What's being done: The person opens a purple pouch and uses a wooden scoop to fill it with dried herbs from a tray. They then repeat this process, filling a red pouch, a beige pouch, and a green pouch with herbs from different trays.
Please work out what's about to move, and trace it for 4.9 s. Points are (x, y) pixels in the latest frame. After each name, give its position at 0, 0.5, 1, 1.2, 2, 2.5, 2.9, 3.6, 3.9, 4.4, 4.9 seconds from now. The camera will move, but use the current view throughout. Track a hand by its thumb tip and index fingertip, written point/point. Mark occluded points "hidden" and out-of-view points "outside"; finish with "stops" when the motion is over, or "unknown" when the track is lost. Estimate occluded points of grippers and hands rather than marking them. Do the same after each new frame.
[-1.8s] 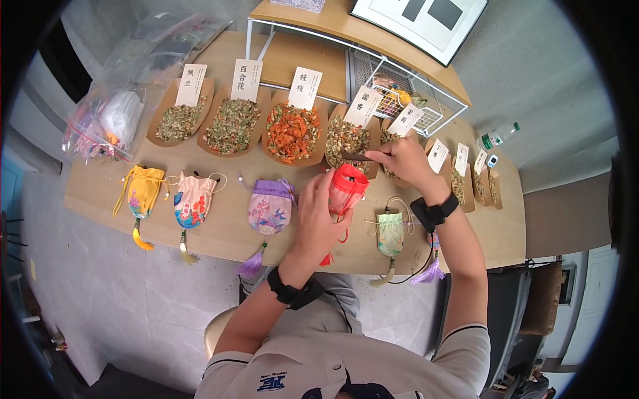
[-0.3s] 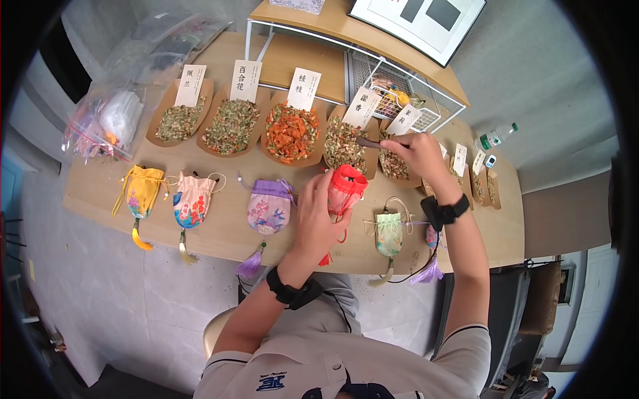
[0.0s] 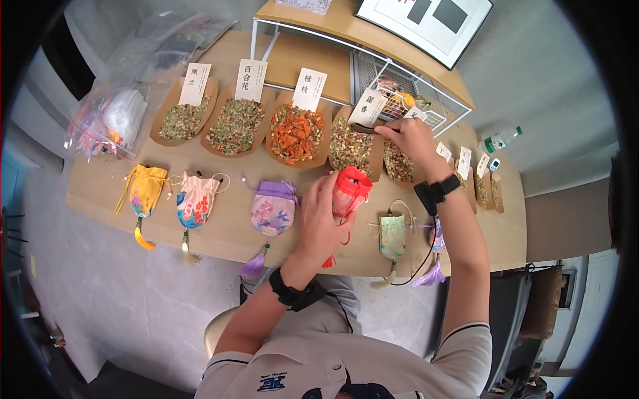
dark wooden scoop: (374, 131) (369, 150) (366, 154) (366, 154) (383, 178) (379, 152) (367, 159) (368, 156) (384, 162) (388, 161) (373, 162)
right hand: (377, 132)/(385, 131) (371, 151)/(379, 148) (367, 155)/(376, 152) (368, 154)/(378, 152) (387, 180)/(396, 172) (380, 151)/(387, 150) (369, 159)/(379, 157) (372, 156)/(381, 155) (387, 162)/(397, 160) (390, 163)/(400, 160) (376, 159)/(389, 161)

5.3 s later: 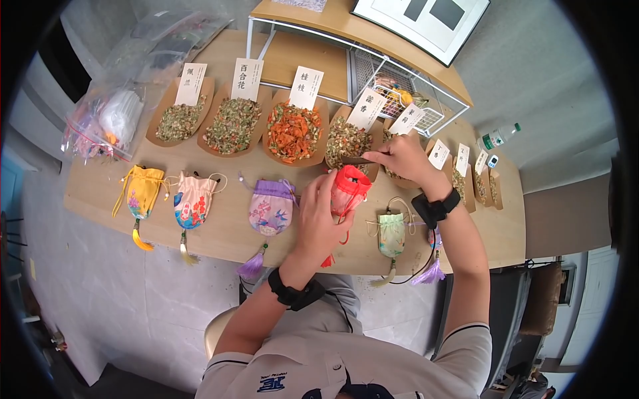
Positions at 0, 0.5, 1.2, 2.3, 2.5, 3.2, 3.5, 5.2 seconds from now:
dark wooden scoop: (365, 161) (361, 157) (383, 162) (363, 147) (362, 154) (366, 155) (378, 153) (362, 154)
right hand: (366, 157)/(384, 162) (360, 155)/(374, 155) (385, 163)/(395, 162) (364, 148)/(376, 149) (363, 153)/(374, 152) (367, 155)/(379, 154) (382, 153)/(395, 154) (362, 154)/(376, 156)

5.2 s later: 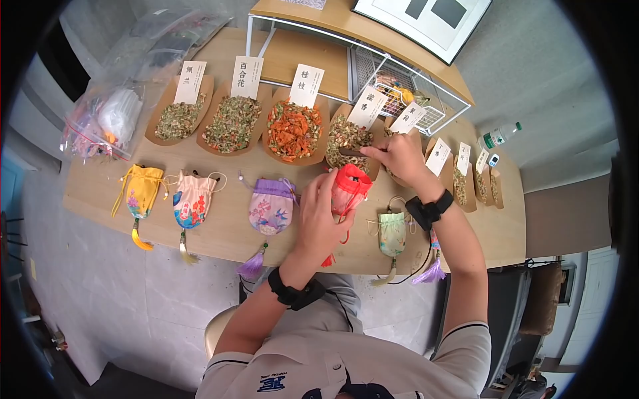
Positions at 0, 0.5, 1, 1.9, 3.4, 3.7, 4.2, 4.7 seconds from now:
dark wooden scoop: (362, 153) (381, 150) (386, 156) (374, 132) (379, 141) (367, 141) (364, 142) (383, 161)
right hand: (363, 152)/(377, 154) (383, 149)/(395, 152) (388, 156)/(398, 156) (376, 134)/(384, 134) (380, 137)/(393, 141) (367, 140)/(382, 143) (366, 140)/(378, 143) (385, 159)/(398, 163)

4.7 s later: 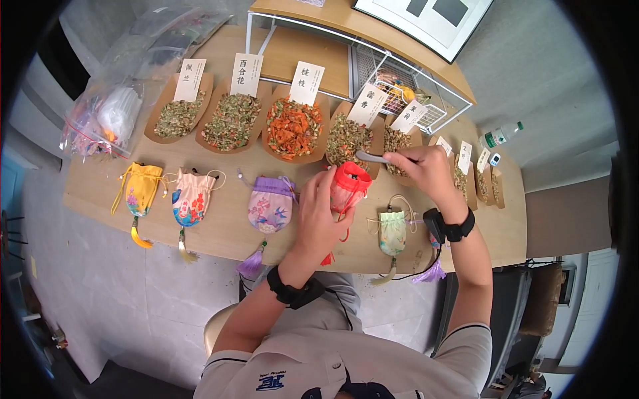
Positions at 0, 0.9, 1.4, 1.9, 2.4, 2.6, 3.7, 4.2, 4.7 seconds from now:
dark wooden scoop: (383, 160) (376, 147) (366, 152) (370, 147) (379, 167) (384, 146) (367, 150) (384, 155) (385, 150)
right hand: (385, 158)/(398, 161) (377, 144)/(390, 145) (366, 150)/(379, 150) (374, 146)/(387, 147) (381, 166)/(392, 165) (383, 145)/(395, 147) (368, 148)/(382, 149) (385, 154)/(395, 157) (384, 149)/(396, 149)

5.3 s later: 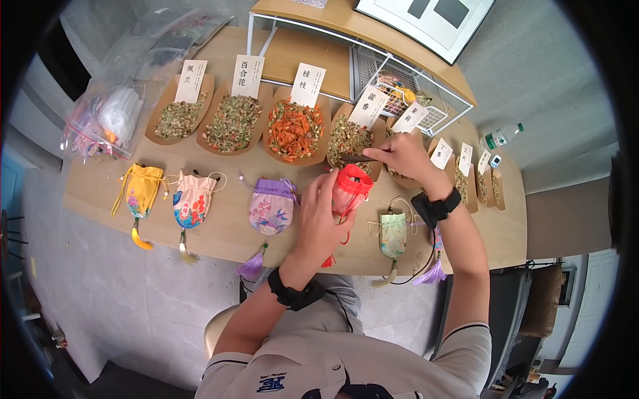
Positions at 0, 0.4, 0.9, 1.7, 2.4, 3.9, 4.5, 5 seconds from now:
dark wooden scoop: (364, 158) (363, 156) (371, 149) (384, 149) (363, 154) (386, 156) (369, 160) (360, 154)
right hand: (365, 153)/(385, 161) (361, 152)/(382, 159) (374, 147)/(388, 151) (385, 147)/(398, 151) (364, 151)/(381, 157) (387, 153)/(399, 156) (370, 156)/(390, 165) (360, 148)/(384, 157)

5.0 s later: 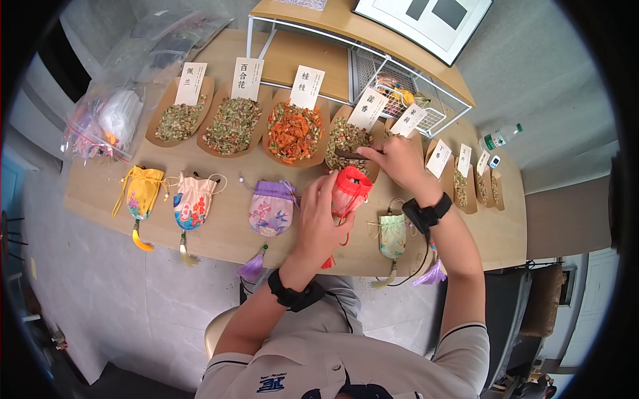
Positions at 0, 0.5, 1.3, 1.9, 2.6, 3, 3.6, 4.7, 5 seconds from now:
red drawstring pouch: (349, 191) (349, 191) (349, 192) (349, 192) (333, 185) (339, 188) (346, 188) (351, 191) (352, 190)
dark wooden scoop: (359, 156) (367, 151) (385, 154) (366, 153) (364, 159) (377, 148) (381, 166) (370, 133) (357, 142)
right hand: (359, 150)/(383, 159) (368, 150)/(385, 157) (386, 154)/(400, 156) (367, 150)/(380, 150) (366, 159)/(387, 162) (381, 148)/(393, 154) (387, 173)/(402, 165) (373, 135)/(388, 136) (360, 146)/(376, 143)

